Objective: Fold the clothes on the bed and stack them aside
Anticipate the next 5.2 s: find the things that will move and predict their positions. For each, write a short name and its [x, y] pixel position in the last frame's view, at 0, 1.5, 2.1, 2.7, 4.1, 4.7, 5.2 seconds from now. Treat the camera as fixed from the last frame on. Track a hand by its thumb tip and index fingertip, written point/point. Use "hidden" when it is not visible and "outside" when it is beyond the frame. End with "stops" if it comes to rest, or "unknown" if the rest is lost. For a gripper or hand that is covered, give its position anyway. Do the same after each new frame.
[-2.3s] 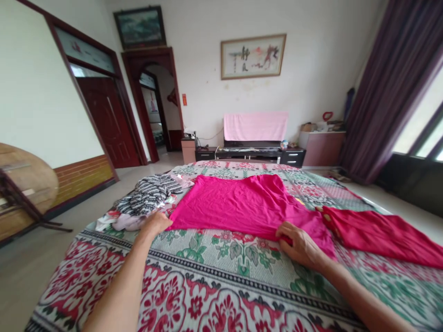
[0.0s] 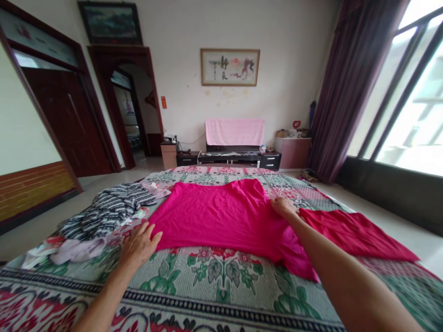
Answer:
bright pink shirt: [223, 219] [223, 218] [224, 217] [223, 216] [223, 218] [222, 217] [222, 209]
left hand: [157, 233]/[153, 225] [158, 233]/[153, 225] [158, 234]/[153, 226] [158, 233]/[153, 226] [152, 240]/[156, 232] [142, 237]/[150, 235] [149, 224]/[154, 222]
right hand: [271, 199]/[275, 205] [272, 198]/[271, 194] [286, 212]/[282, 213] [270, 209]/[265, 207] [281, 255]/[266, 244] [287, 248]/[278, 246] [282, 229]/[277, 232]

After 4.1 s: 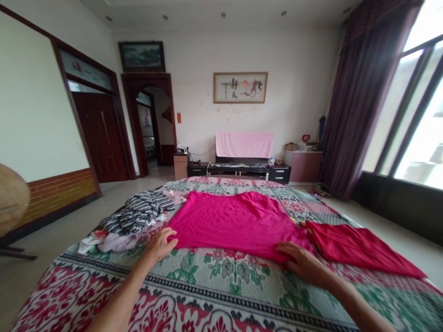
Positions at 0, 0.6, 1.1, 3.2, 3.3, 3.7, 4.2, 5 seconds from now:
left hand: [173, 239]/[176, 234] [165, 236]/[171, 236] [171, 225]/[174, 225] [166, 221]/[167, 223] [166, 220]/[167, 219] [171, 220]/[172, 212] [172, 223]/[173, 218] [178, 223]/[177, 220]
right hand: [287, 260]/[274, 251] [293, 255]/[284, 254] [288, 239]/[284, 241] unknown

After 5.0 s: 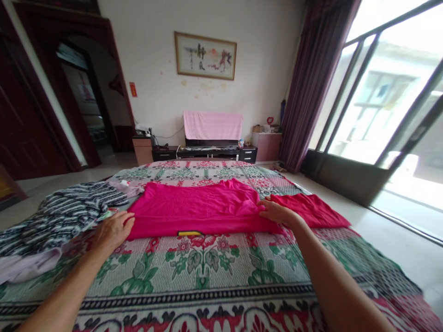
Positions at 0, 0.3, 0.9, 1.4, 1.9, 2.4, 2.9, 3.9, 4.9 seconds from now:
left hand: [133, 219]/[133, 215] [135, 219]/[136, 216] [158, 221]/[160, 219] [158, 222]/[160, 220] [158, 222]/[161, 221] [158, 222]/[160, 221] [158, 222]/[161, 221] [157, 222]/[161, 216] [123, 214]/[122, 218]

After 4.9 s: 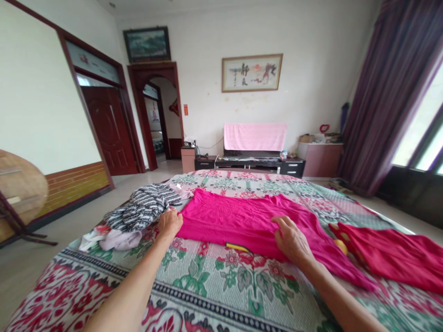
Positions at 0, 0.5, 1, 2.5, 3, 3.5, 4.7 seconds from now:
right hand: [281, 230]/[270, 220] [277, 235]/[268, 229] [277, 235]/[268, 232] stops

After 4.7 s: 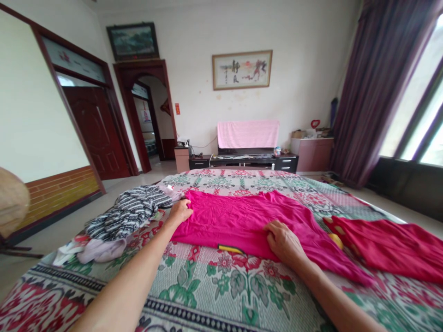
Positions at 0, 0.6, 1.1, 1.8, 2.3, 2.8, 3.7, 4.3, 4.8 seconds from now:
left hand: [190, 210]/[191, 205] [184, 207]/[188, 202] [173, 208]/[176, 208] [171, 211]/[178, 206] [180, 225]/[179, 220] [166, 223]/[161, 229] [186, 224]/[178, 214] [160, 223]/[160, 230] [160, 227]/[159, 232]

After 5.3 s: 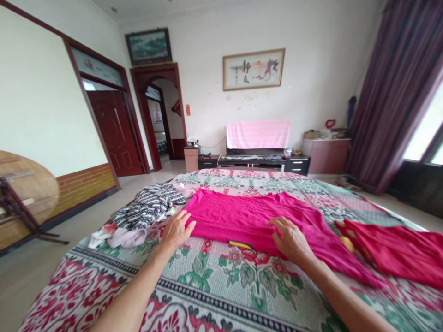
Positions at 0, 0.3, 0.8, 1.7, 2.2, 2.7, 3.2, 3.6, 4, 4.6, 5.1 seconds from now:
left hand: [193, 222]/[191, 215] [197, 228]/[193, 219] [199, 228]/[193, 215] [202, 229]/[194, 216] [232, 229]/[234, 224] [266, 250]/[262, 234] stops
right hand: [276, 231]/[267, 226] [258, 232]/[250, 230] [244, 222]/[243, 225] [226, 231]/[221, 229] [274, 245]/[267, 243] [304, 229]/[290, 220] [293, 226]/[289, 224] [295, 226]/[290, 220] [279, 236]/[274, 228] [333, 230]/[317, 217] [313, 227]/[306, 227]

